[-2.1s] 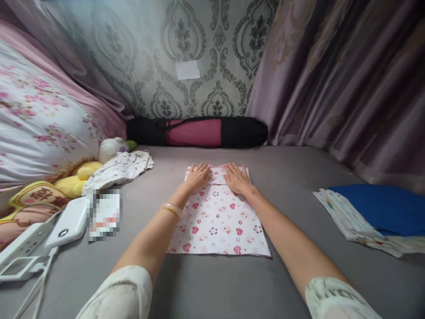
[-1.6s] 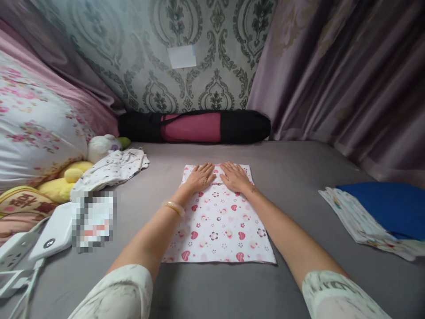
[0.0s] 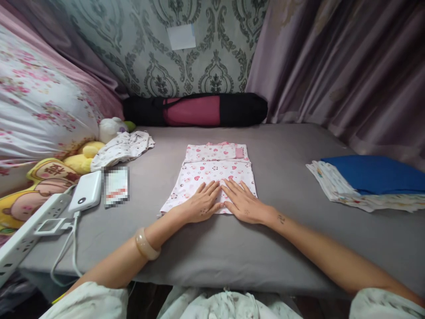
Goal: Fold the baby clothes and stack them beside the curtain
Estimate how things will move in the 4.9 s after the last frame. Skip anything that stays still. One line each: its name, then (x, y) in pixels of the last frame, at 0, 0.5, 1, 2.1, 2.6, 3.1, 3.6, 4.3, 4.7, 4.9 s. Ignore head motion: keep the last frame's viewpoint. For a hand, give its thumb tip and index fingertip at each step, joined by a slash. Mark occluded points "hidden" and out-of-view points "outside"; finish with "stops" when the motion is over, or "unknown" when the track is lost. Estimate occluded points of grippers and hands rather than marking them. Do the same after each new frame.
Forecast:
white baby shirt with pink heart print: (215, 177) (215, 177) (215, 181) (215, 182) (214, 180) (215, 168) (215, 161) (217, 156) stops
left hand: (224, 206)/(224, 188) (188, 199)/(190, 184) (172, 214)/(179, 209) (166, 207)/(172, 206) (165, 201)/(170, 201) (176, 170)/(173, 170) (181, 150)/(182, 152) (187, 142)/(187, 143) (188, 144)/(186, 145) (188, 143)/(186, 147)
right hand: (225, 204)/(220, 187) (245, 205)/(240, 188) (264, 216)/(252, 213) (261, 210)/(254, 211) (262, 208)/(255, 210) (257, 169)/(254, 172) (248, 150)/(249, 152) (243, 143)/(246, 146) stops

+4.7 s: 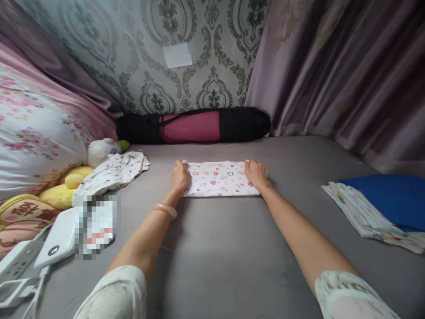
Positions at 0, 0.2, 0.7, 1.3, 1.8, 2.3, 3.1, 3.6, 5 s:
left hand: (185, 165)/(184, 166) (186, 164)/(183, 168) (185, 190)/(179, 188) (182, 188)/(179, 182) (213, 175)/(211, 167) (211, 174)/(206, 166) (198, 173)/(191, 168) (200, 172)/(192, 166) (206, 176)/(198, 168)
right hand: (247, 162)/(250, 166) (247, 163)/(251, 166) (254, 178)/(256, 179) (253, 181)/(257, 180) (215, 177)/(212, 167) (217, 176)/(216, 167) (234, 170)/(240, 164) (235, 169)/(240, 162) (226, 173)/(229, 165)

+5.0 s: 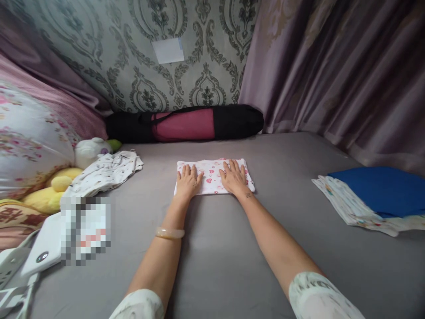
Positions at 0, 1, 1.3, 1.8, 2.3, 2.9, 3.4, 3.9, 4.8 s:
left hand: (202, 173)/(193, 166) (197, 172)/(192, 165) (189, 171)/(187, 164) (170, 170)/(173, 163) (169, 171)/(172, 162) (172, 168)/(176, 161) (197, 176)/(194, 166) (206, 175)/(203, 167) (200, 173)/(193, 166)
right hand: (221, 170)/(224, 162) (202, 172)/(205, 163) (200, 172)/(203, 163) (191, 172)/(195, 164) (182, 172)/(185, 164) (181, 169)/(183, 160) (199, 176)/(200, 167) (210, 173)/(210, 164) (226, 168)/(231, 160)

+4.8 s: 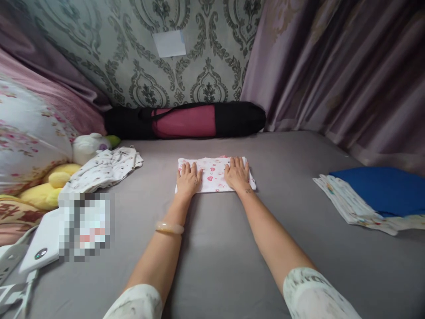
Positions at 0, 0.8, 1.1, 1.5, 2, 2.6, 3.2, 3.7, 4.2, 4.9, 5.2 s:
white baby shirt with pink heart print: (215, 175) (215, 175) (217, 174) (216, 175) (216, 174) (219, 175) (228, 155) (225, 187) stops
left hand: (201, 170)/(194, 163) (195, 169)/(190, 165) (193, 160)/(191, 159) (194, 163)/(196, 161) (193, 164)/(195, 162) (178, 163)/(176, 161) (188, 158)/(191, 156) (177, 202)/(193, 193) (181, 196)/(195, 186) (226, 180)/(222, 170) (226, 179)/(222, 170)
right hand: (228, 165)/(232, 158) (241, 164)/(244, 158) (240, 161)/(241, 159) (238, 161)/(238, 159) (239, 160)/(237, 157) (256, 158)/(252, 155) (266, 156)/(257, 153) (265, 196)/(255, 196) (259, 189)/(248, 185) (229, 182)/(224, 170) (229, 182)/(224, 171)

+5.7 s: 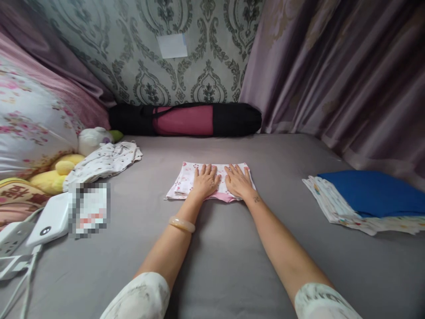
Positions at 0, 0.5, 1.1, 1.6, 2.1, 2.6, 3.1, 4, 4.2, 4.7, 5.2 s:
left hand: (220, 176)/(216, 167) (214, 173)/(208, 166) (199, 169)/(191, 164) (201, 170)/(196, 166) (189, 162)/(192, 161) (179, 159)/(185, 165) (174, 157)/(181, 160) (200, 167)/(202, 162) (208, 171)/(208, 165) (212, 174)/(209, 166) (205, 172)/(199, 166)
right hand: (228, 176)/(226, 167) (231, 174)/(233, 166) (239, 172)/(243, 165) (219, 178)/(222, 169) (206, 178)/(209, 169) (194, 176)/(198, 167) (186, 174)/(189, 167) (209, 172)/(208, 164) (212, 175)/(211, 166) (219, 175)/(218, 165) (225, 173)/(226, 165)

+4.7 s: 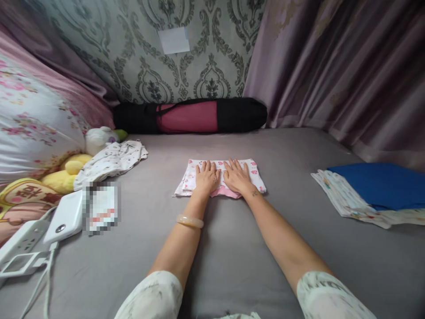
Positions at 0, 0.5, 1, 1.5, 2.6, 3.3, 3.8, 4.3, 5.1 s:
white baby shirt with pink heart print: (221, 177) (221, 177) (221, 177) (221, 177) (221, 177) (221, 178) (221, 176) (222, 178) (345, 168)
left hand: (219, 170)/(215, 163) (212, 169)/(205, 163) (204, 166)/(196, 162) (221, 180)/(215, 170) (207, 177)/(201, 168) (190, 173)/(185, 178) (192, 174)/(188, 175) (193, 175)/(187, 176) (317, 148)/(304, 151)
right hand: (226, 171)/(224, 162) (232, 169)/(232, 161) (242, 166)/(245, 160) (228, 180)/(228, 168) (240, 176)/(239, 167) (256, 171)/(260, 179) (251, 173)/(252, 175) (252, 175)/(253, 176) (397, 158)/(398, 156)

